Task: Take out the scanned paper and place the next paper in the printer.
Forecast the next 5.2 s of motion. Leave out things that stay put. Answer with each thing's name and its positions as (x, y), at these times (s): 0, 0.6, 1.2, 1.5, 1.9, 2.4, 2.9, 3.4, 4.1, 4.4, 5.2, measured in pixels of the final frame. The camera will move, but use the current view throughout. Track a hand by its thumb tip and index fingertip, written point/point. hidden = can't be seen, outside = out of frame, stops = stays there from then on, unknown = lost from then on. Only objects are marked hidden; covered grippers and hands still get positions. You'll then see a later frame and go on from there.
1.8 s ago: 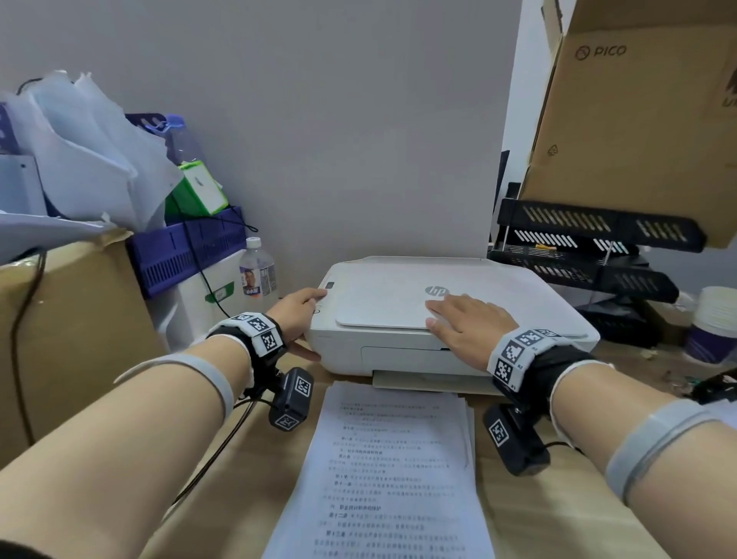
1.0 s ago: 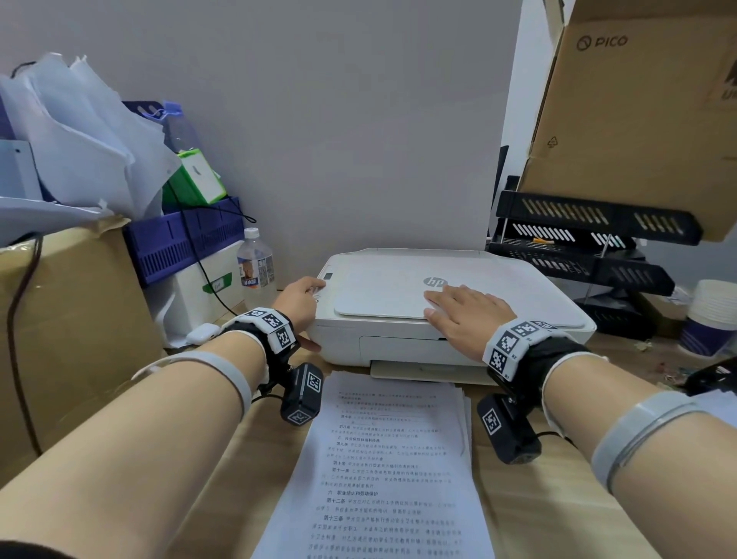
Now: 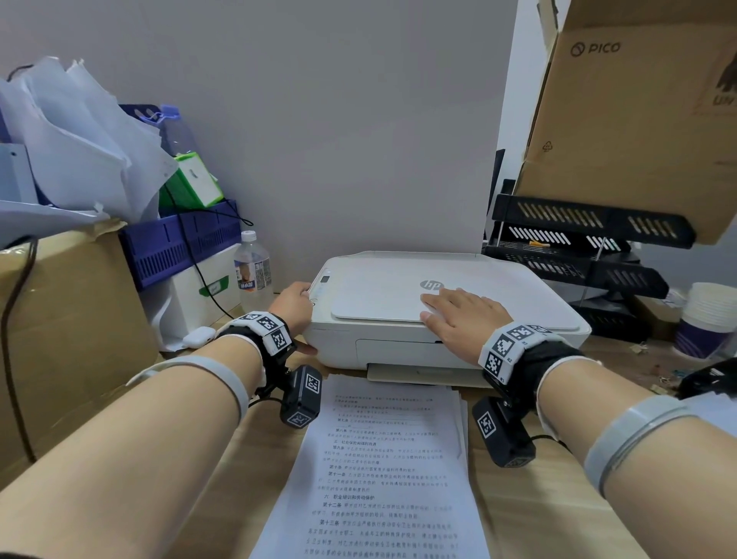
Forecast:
white printer scanner lid: (436, 288) (436, 288) (436, 288) (436, 288) (436, 288) (436, 288) (437, 281) (443, 205) (437, 192) stops
sheet with gray text blocks: hidden hidden hidden hidden hidden hidden hidden (425, 283) (421, 279) (419, 280) (547, 230)
left hand: (312, 298)/(316, 292) (312, 299)/(316, 292) (311, 300)/(316, 292) (310, 297)/(317, 292) (308, 296)/(318, 291) (309, 296)/(319, 293) (312, 292)/(314, 266) (353, 194)/(351, 205) (373, 206)/(367, 194) (382, 241)/(376, 236) (458, 191)/(450, 219)
right hand: (426, 311)/(424, 295) (426, 312)/(424, 295) (427, 311)/(425, 295) (427, 311)/(424, 295) (425, 311)/(424, 295) (424, 318)/(424, 296) (423, 305)/(424, 297) (434, 176)/(436, 181) (437, 296)/(450, 286) (437, 320)/(455, 296) (640, 244)/(653, 267)

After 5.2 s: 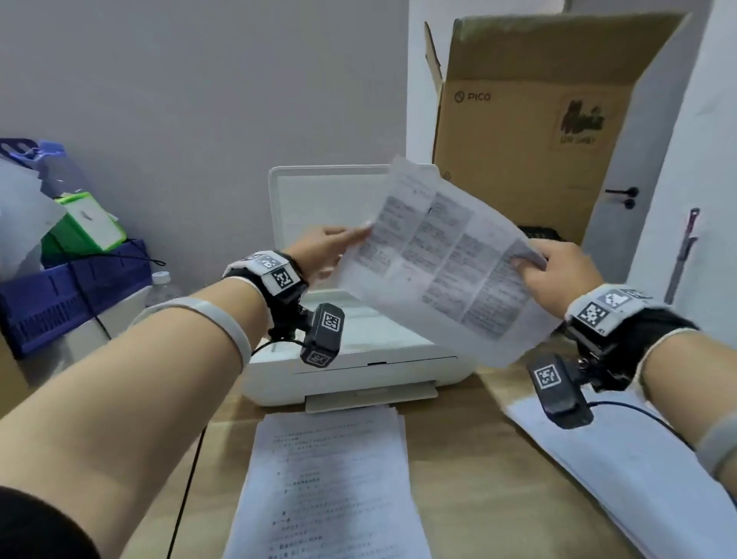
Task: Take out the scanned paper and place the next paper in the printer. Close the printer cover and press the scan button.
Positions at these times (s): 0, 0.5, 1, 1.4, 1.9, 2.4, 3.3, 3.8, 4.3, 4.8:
sheet with gray text blocks: (443, 263) (655, 416) (680, 474) (631, 496) stops
sheet with text paragraphs: (326, 490) (326, 490) (326, 490) (326, 490) (326, 490) (328, 532) (359, 359) (367, 267) (360, 313) (362, 314)
left hand: (372, 224)/(368, 250) (540, 342)/(544, 347) (540, 405)/(533, 398) (459, 403)/(464, 401) (340, 446)/(349, 416) (341, 460)/(347, 421) (317, 277)/(322, 283) (300, 254)/(314, 251) (323, 338)/(319, 333) (318, 338)/(326, 327)
right hand: (521, 260)/(533, 278) outside outside (455, 453)/(463, 452) (388, 492)/(409, 495) (397, 495)/(407, 501) (432, 324)/(441, 333) (435, 249)/(418, 245) (413, 327)/(417, 326) (419, 326)/(424, 329)

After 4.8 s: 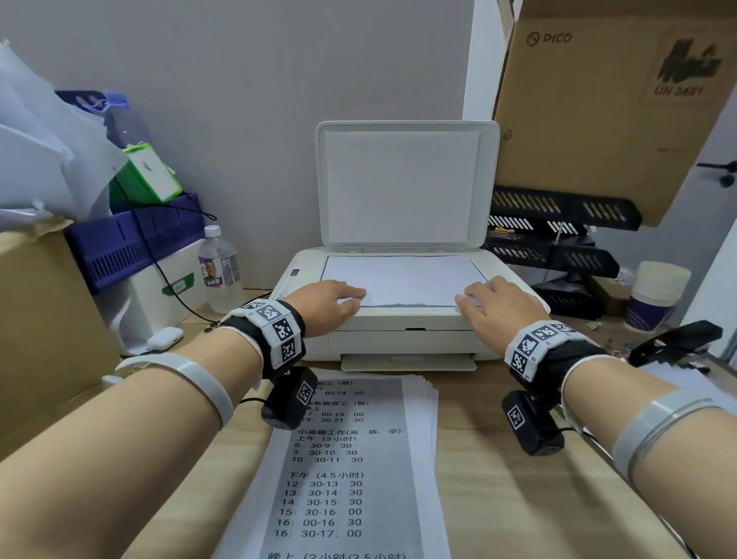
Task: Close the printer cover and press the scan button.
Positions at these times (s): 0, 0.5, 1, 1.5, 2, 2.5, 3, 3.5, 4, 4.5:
white printer scanner lid: (405, 186) (405, 186) (406, 183) (401, 236) (403, 273) stops
left hand: (357, 298)/(366, 289) (334, 199)/(329, 199) (332, 190)/(330, 187) (285, 248)/(294, 239) (280, 303)/(295, 283) (277, 315)/(294, 285) (282, 320)/(294, 286) (291, 306)/(301, 289) (293, 306)/(300, 288) (281, 296)/(298, 285)
right hand: (464, 295)/(468, 299) (430, 208)/(440, 209) (421, 185)/(415, 146) (397, 237)/(392, 233) (386, 289)/(386, 285) (393, 294)/(388, 285) stops

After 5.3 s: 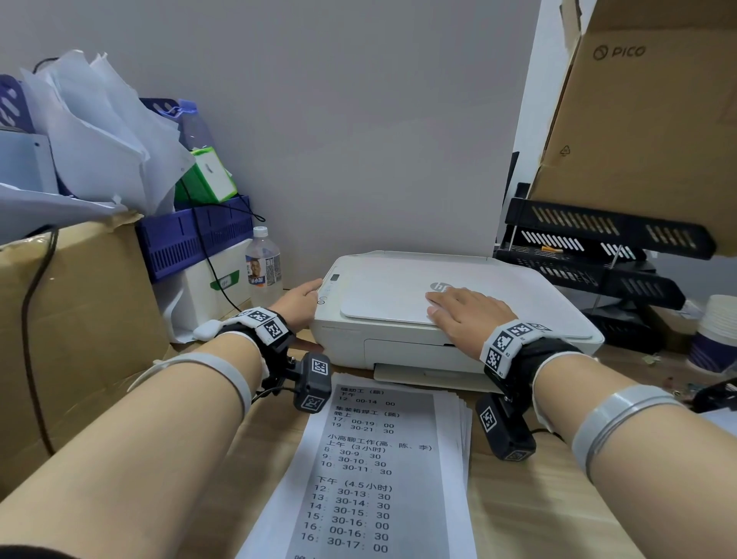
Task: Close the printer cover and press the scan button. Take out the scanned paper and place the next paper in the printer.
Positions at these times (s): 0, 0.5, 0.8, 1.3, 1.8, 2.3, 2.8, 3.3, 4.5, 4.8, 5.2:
white printer scanner lid: (446, 289) (446, 289) (446, 289) (446, 289) (446, 286) (460, 217) (452, 193) (453, 200) stops
sheet with text paragraphs: (435, 291) (435, 291) (435, 291) (435, 291) (435, 291) (435, 291) (435, 291) (436, 290) outside outside outside
left hand: (324, 298)/(342, 286) (321, 294)/(339, 281) (322, 296)/(340, 284) (321, 294)/(338, 284) (316, 300)/(333, 290) (373, 214)/(372, 220) (376, 206)/(369, 182) (382, 250)/(391, 246) (675, 382)/(694, 379) (648, 440)/(650, 418) (565, 416)/(572, 416)
right hand: (434, 306)/(428, 295) (433, 306)/(428, 297) (434, 307)/(428, 296) (421, 315)/(429, 295) (422, 312)/(433, 304) (449, 182)/(452, 167) (449, 267)/(458, 250) (446, 345)/(448, 304) outside outside (571, 433)/(573, 436)

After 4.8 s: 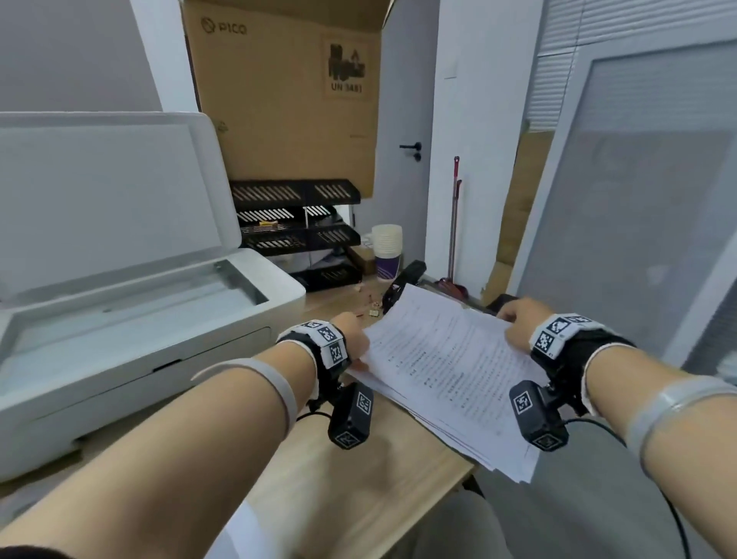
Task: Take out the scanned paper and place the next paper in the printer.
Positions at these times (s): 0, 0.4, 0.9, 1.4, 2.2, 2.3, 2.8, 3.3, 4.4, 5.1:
white printer scanner lid: (109, 202) (109, 202) (109, 202) (109, 202) (109, 202) (109, 202) (109, 202) (109, 202) (98, 189) (115, 208)
sheet with text paragraphs: (451, 367) (358, 394) stops
sheet with printed time schedule: (236, 536) (236, 536) (236, 536) outside (48, 244) (43, 207) (141, 304) (141, 310) (131, 312) (131, 312)
left hand: (361, 351)/(361, 333) (300, 370)/(307, 365) (109, 492)/(107, 466) (105, 471)/(114, 425) outside outside (39, 355)/(52, 354) (55, 369)/(66, 357) outside outside
right hand: (510, 333)/(496, 331) (301, 384)/(302, 386) (198, 492)/(234, 478) (205, 485)/(221, 493) (193, 164)/(173, 166) (189, 129)/(159, 130) (231, 298)/(228, 285) (239, 300)/(237, 293) (122, 225)/(138, 217) (102, 208)/(49, 138)

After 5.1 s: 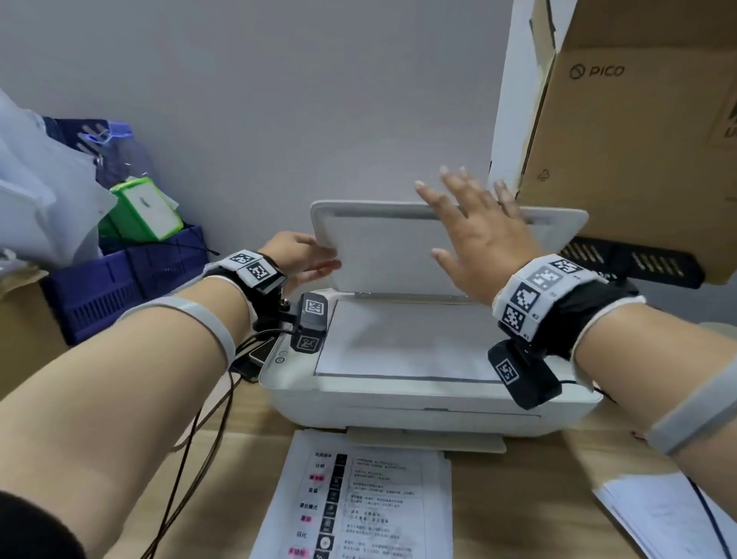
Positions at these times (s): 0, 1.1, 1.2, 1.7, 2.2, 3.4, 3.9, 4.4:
white printer scanner lid: (438, 248) (424, 341) stops
left hand: (336, 257)/(334, 255) (280, 370)/(296, 339) (276, 377)/(292, 344) (283, 398)/(290, 343) (277, 367)/(284, 331) (277, 373)/(285, 351) (284, 378)/(290, 356) (286, 390)/(289, 358)
right hand: (435, 250)/(424, 189) (411, 371)/(402, 349) stops

